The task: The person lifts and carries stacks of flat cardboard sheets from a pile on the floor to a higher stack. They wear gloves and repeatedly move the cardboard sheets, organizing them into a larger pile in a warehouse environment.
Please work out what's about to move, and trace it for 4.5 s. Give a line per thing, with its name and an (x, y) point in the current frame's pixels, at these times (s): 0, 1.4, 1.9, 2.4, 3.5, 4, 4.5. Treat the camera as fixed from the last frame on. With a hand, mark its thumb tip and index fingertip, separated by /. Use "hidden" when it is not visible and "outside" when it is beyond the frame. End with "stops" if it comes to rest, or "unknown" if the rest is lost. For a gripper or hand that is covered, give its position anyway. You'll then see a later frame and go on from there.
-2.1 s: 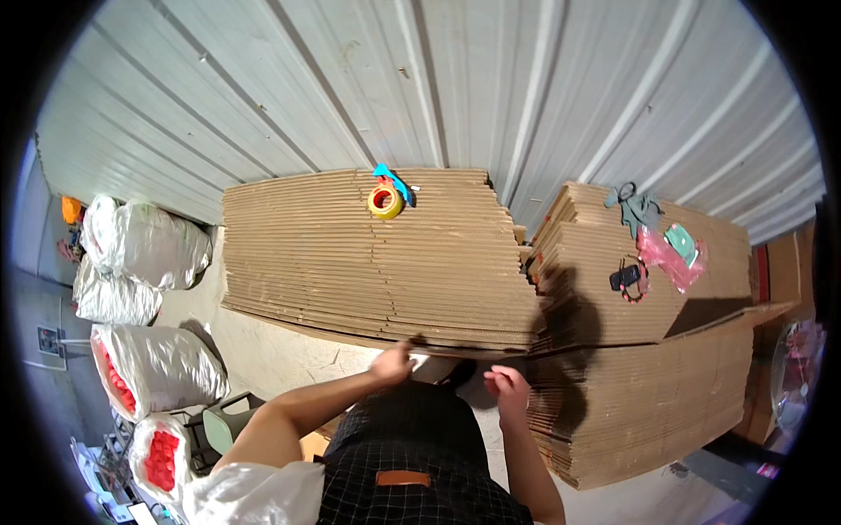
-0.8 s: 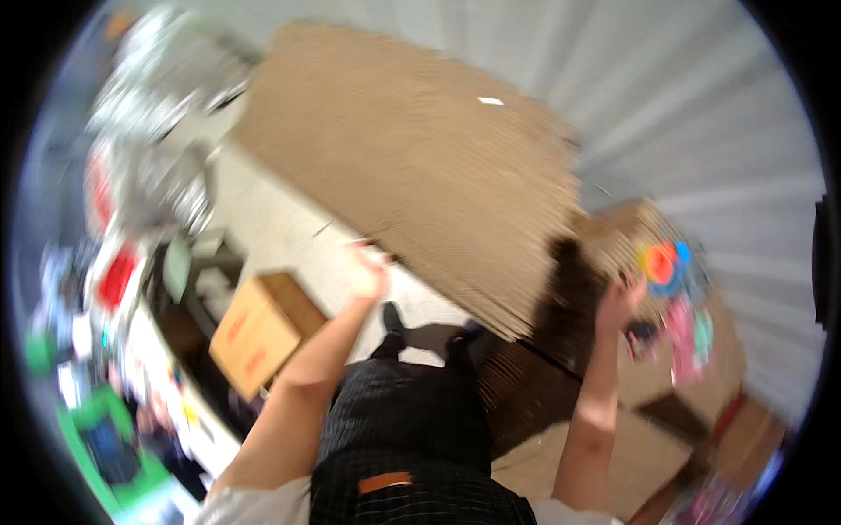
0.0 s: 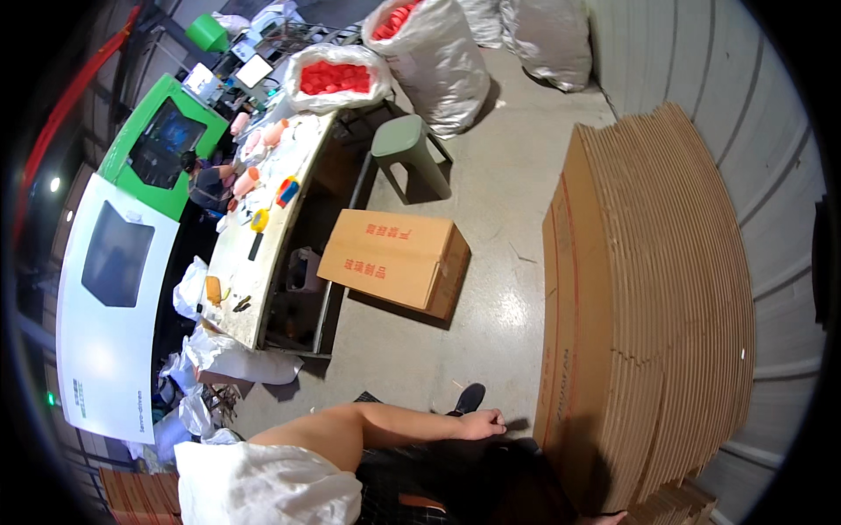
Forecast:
bundle of flattened cardboard boxes: (607, 308) (588, 322) (551, 299) (469, 260) (457, 293) (465, 304) (401, 306)
left hand: (504, 430)/(498, 426) (555, 435)/(537, 413) (494, 384)/(484, 379) (422, 314)/(413, 316) (480, 384)/(456, 366) (459, 368)/(444, 356) (400, 383)/(379, 370)
right hand: (613, 502)/(623, 505) (583, 487)/(573, 478) (513, 485)/(504, 470) (445, 393)/(447, 391) (438, 309)/(411, 287) (471, 298)/(453, 299) (391, 320)/(377, 320)

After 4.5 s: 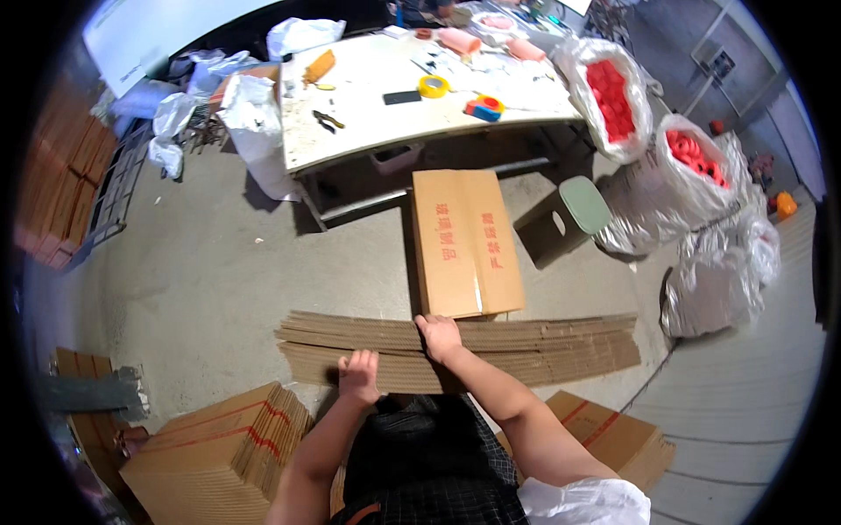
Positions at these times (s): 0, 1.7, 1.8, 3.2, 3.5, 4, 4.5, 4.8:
bundle of flattened cardboard boxes: (453, 352) (505, 361) (499, 357) (501, 319) (498, 346) (500, 307) (499, 239) (493, 236)
left hand: (377, 386)/(375, 359) (400, 329)/(387, 320) (404, 321)/(391, 316) (438, 235)/(425, 209) (433, 394)/(421, 366) (429, 312)/(414, 290) (435, 213)/(417, 190) (446, 205)/(434, 185)
right hand: (429, 339)/(420, 323) (542, 327)/(565, 317) (539, 316)/(559, 307) (513, 274)/(524, 249) (537, 417)/(543, 385) (534, 315)/(546, 283) (503, 241)/(520, 224) (504, 370)/(512, 374)

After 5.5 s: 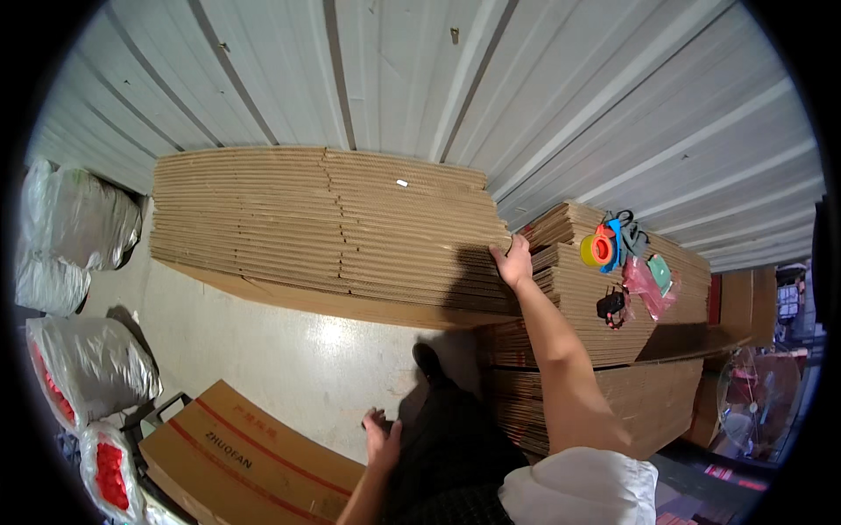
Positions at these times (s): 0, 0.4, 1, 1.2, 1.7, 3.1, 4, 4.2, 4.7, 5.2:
bundle of flattened cardboard boxes: (335, 256) (337, 288) (319, 345) (319, 356) (313, 418) (274, 449) stops
bundle of flattened cardboard boxes: (335, 184) (335, 184) (335, 184) (335, 184) (335, 184) (335, 184) (335, 184) (335, 184) (404, 188) (370, 219)
small white label: (402, 182) (402, 182) (402, 182) (402, 182) (402, 182) (402, 182) (485, 188) (500, 190) hidden hidden
left hand: (394, 422)/(373, 410) (443, 345)/(419, 346) (435, 376)/(423, 379) (408, 404)/(403, 400) (367, 456)/(351, 475) (406, 421)/(418, 407) (449, 189)/(453, 189) (480, 196)/(481, 192) (534, 268)/(518, 255) (466, 265)/(445, 285)
right hand: (491, 251)/(519, 236) (499, 282)/(510, 277) (494, 327)/(490, 336) (478, 366)/(468, 379) (414, 463)/(397, 461) (274, 419)/(275, 422) (444, 361)/(449, 356) (490, 341)/(492, 339) (514, 204)/(517, 200) (510, 219)/(508, 222)

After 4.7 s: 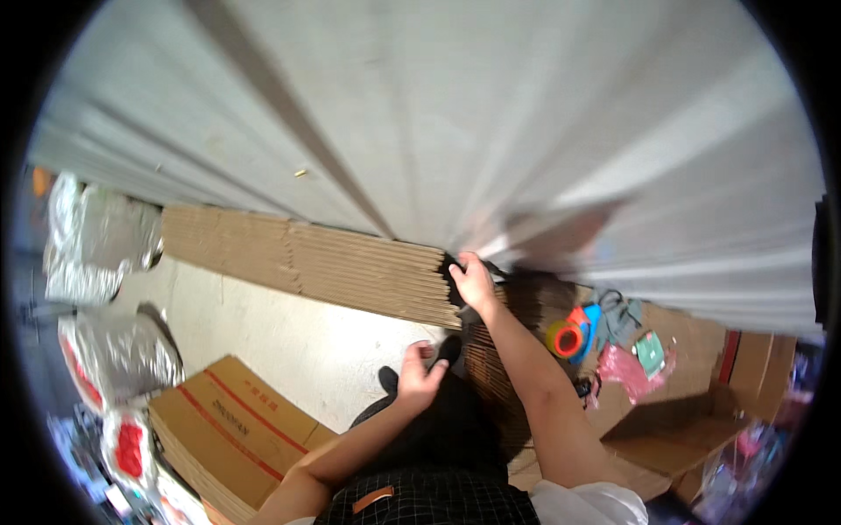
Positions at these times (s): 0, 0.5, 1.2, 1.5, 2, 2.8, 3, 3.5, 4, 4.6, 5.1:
bundle of flattened cardboard boxes: (315, 262) (317, 280) (305, 276) (292, 306) (314, 329) (235, 370) stops
bundle of flattened cardboard boxes: (559, 496) (559, 496) (559, 496) (559, 496) (559, 496) (559, 496) (559, 496) (559, 496) (559, 496) (567, 500) (538, 519)
left hand: (445, 363)/(431, 344) (392, 336)/(381, 346) (340, 401)/(341, 396) (274, 417)/(272, 415) (278, 431)/(276, 443) (278, 434)/(292, 447) (313, 435)/(333, 434) (448, 483)/(452, 472) (490, 469)/(478, 457) (478, 502)/(471, 497) outside
right hand: (456, 267)/(465, 258) (458, 279)/(461, 279) (387, 352)/(391, 362) (331, 418)/(336, 428) (237, 353)/(214, 353) (226, 395)/(222, 403) (247, 415)/(253, 425) (340, 515)/(344, 515) outside outside outside

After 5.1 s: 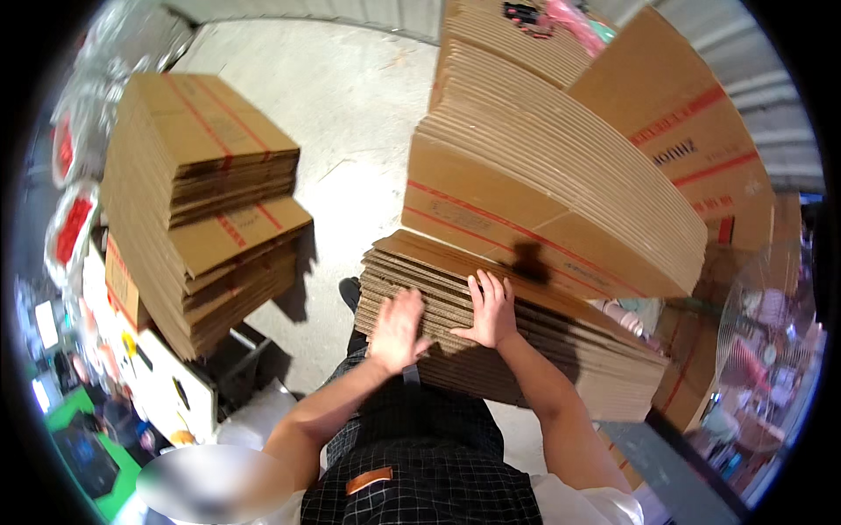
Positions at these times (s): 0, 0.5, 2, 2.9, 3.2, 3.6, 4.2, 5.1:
bundle of flattened cardboard boxes: (499, 328) (500, 310) (485, 269) (415, 204) (389, 188) (338, 111) (281, 63) (289, 31)
left hand: (427, 340)/(415, 297) (427, 363)/(445, 330) (454, 318)/(437, 301) (324, 181)/(331, 163) (305, 128)/(316, 115) (255, 45)/(263, 39) (230, 17)/(230, 16) (223, 9)/(220, 11)
right hand: (455, 329)/(474, 276) (479, 303)/(494, 250) (489, 295)/(497, 268) (385, 192)/(407, 166) (336, 138)/(363, 123) (291, 51)/(306, 33) (264, 19)/(272, 6) outside

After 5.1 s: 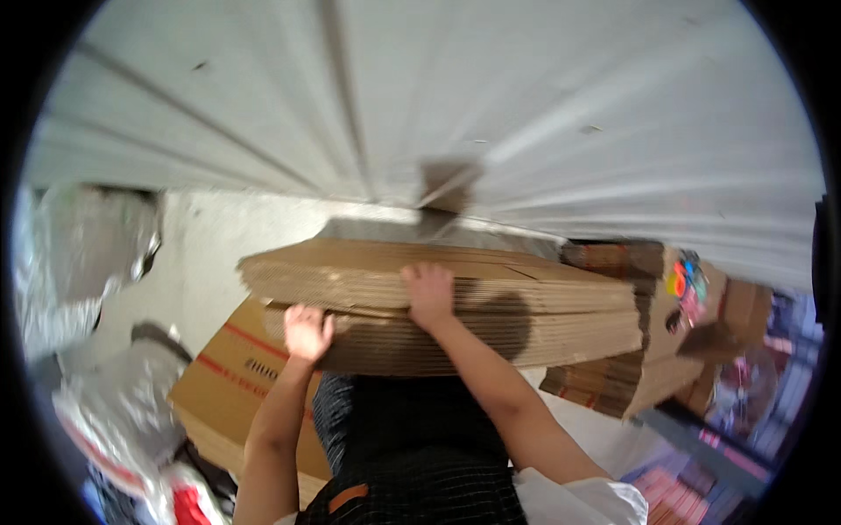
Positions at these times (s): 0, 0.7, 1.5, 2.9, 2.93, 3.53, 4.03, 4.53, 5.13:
bundle of flattened cardboard boxes: (440, 308) (434, 309) (459, 284) (325, 286) (320, 287) (318, 226) (360, 233) (349, 232) (403, 242)
left hand: (329, 318)/(320, 317) (259, 260)/(278, 256) (252, 212)/(264, 216) (302, 317)/(284, 293) (287, 318)/(270, 292) (249, 243)/(228, 205) (240, 238)/(206, 221) (205, 240)/(208, 264) (191, 225)/(186, 252)
right hand: (417, 303)/(408, 275) (440, 310)/(428, 279) (433, 268)/(425, 238) (339, 274)/(339, 258) (320, 278)/(320, 259) (282, 297)/(291, 264) (374, 355)/(403, 330) (523, 284)/(557, 292) (561, 260)/(561, 273)

